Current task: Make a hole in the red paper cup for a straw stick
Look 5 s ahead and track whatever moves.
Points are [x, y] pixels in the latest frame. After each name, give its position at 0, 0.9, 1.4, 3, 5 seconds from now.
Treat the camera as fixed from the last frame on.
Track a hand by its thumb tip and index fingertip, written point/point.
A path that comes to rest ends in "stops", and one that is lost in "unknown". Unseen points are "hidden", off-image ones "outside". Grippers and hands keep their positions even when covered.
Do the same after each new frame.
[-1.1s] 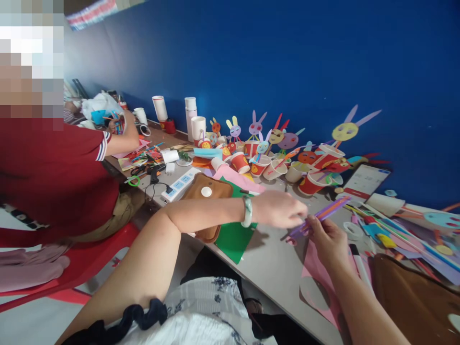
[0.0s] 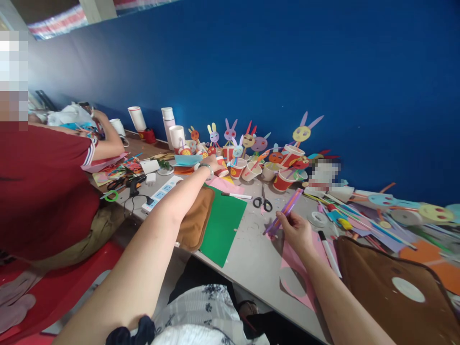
red paper cup with yellow emblem: [177, 136] [177, 136] [177, 136] [176, 123] [257, 186]
left hand: [225, 168]/[218, 162] [222, 163]/[221, 165] [223, 165]/[223, 161] [177, 123]/[177, 119] [258, 173]/[260, 178]
right hand: [277, 212]/[283, 224] [277, 211]/[284, 225] [275, 212]/[283, 225] [274, 210]/[282, 224] [302, 217]/[302, 214]

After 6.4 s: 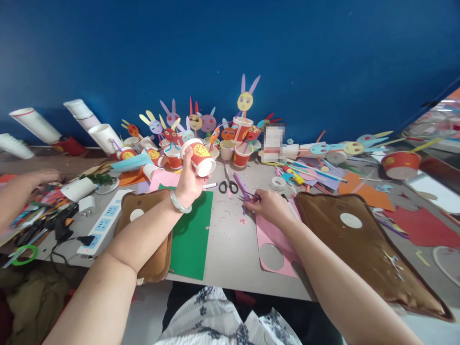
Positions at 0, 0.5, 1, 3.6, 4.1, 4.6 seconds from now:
red paper cup with yellow emblem: [199, 158] [197, 156] [200, 157] [281, 170] [286, 169] hidden
small black thread snips: [252, 196] [255, 193] [257, 192] [294, 176] [300, 176] hidden
green paper sheet: [191, 235] [191, 235] [191, 235] [189, 232] [181, 233] [182, 228]
left hand: [189, 145]/[201, 150] [188, 144]/[199, 147] [191, 143]/[205, 147] [205, 229]/[208, 217] [191, 223]/[190, 227] [203, 234]/[202, 224]
right hand: [248, 201]/[256, 204] [251, 196]/[255, 201] [256, 197]/[254, 190] [278, 172]/[281, 180] [284, 170]/[285, 178] unknown

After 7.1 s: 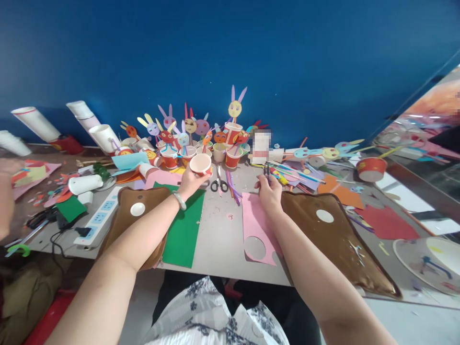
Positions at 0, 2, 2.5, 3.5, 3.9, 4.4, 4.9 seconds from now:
red paper cup with yellow emblem: [201, 167] [207, 171] stops
small black thread snips: [267, 173] [245, 187] stops
pink paper bunny face with blue ears: hidden [257, 178] [224, 185] [219, 211] stops
left hand: [209, 175]/[201, 164] [209, 175]/[198, 161] [225, 186]/[221, 192] [220, 204]/[222, 198] [209, 170]/[207, 174] [207, 174]/[205, 165] [208, 174]/[206, 173]
right hand: [260, 175]/[257, 179] [267, 190]/[262, 191] [237, 196]/[231, 198] [231, 200]/[233, 203] [280, 171]/[278, 178] [267, 176]/[267, 182] [238, 196]/[229, 192]

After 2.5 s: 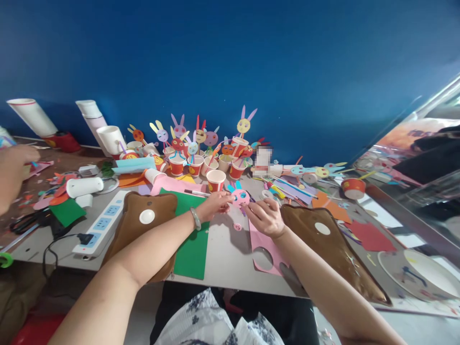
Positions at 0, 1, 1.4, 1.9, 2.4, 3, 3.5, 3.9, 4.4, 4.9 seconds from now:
red paper cup with yellow emblem: [216, 181] [216, 181] [216, 182] [215, 181] [215, 180] [229, 195] [230, 196] [227, 194] [226, 193] [230, 201]
purple straw sticks: [238, 196] [238, 196] [238, 196] [238, 196] [241, 194] [263, 182] [258, 191] [250, 198] stops
small black thread snips: [255, 199] [255, 199] [255, 199] [255, 199] [255, 199] [255, 199] [255, 199] [253, 199] [269, 188] [260, 200]
pink paper bunny face with blue ears: [240, 196] [231, 221] stops
left hand: [237, 197]/[232, 202] [229, 214]/[230, 208] [222, 181]/[218, 184] [216, 184]/[215, 175] [217, 184]/[215, 183] [236, 203]/[231, 191] [235, 192]/[221, 178] [227, 183]/[220, 179] [224, 178]/[228, 180] [239, 195]/[228, 181]
right hand: [247, 207]/[241, 209] [240, 211]/[241, 214] [286, 186]/[283, 192] [273, 190]/[273, 195] [244, 207]/[236, 203] [275, 189]/[271, 188] [262, 196]/[258, 194] [255, 201]/[255, 199] [265, 193]/[269, 196] [250, 207]/[250, 207]

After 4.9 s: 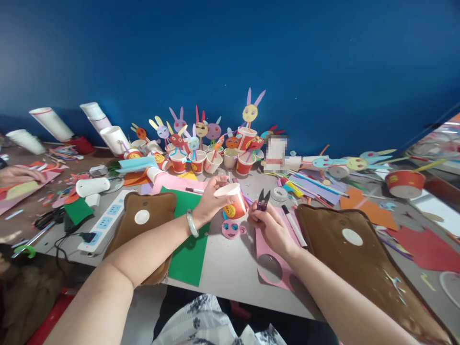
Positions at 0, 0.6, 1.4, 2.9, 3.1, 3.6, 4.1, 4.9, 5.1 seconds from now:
red paper cup with yellow emblem: [231, 201] [240, 203] [234, 195] [226, 189] [227, 190] [228, 192] stops
small black thread snips: [262, 202] [258, 208] [259, 218] [241, 222] [243, 221] [244, 221] stops
left hand: [237, 197]/[227, 180] [241, 209]/[247, 192] [236, 206]/[244, 188] [227, 181]/[231, 184] [229, 182]/[234, 187] [229, 183]/[236, 190] [229, 183]/[238, 193] stops
right hand: [252, 209]/[253, 209] [246, 221]/[243, 216] [244, 219]/[245, 200] [240, 213]/[240, 230] [241, 210]/[241, 227] stops

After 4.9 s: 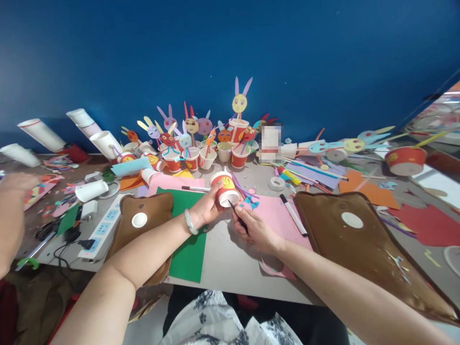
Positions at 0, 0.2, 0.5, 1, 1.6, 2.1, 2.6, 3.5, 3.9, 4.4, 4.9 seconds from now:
left hand: [224, 177]/[234, 188] [223, 177]/[233, 188] [224, 178]/[233, 188] [225, 178]/[233, 187] [230, 185]/[230, 187] [230, 186]/[231, 188] [230, 185]/[231, 189] [232, 188]/[233, 186] [233, 189]/[234, 187] [233, 191]/[232, 186] [227, 183]/[231, 187]

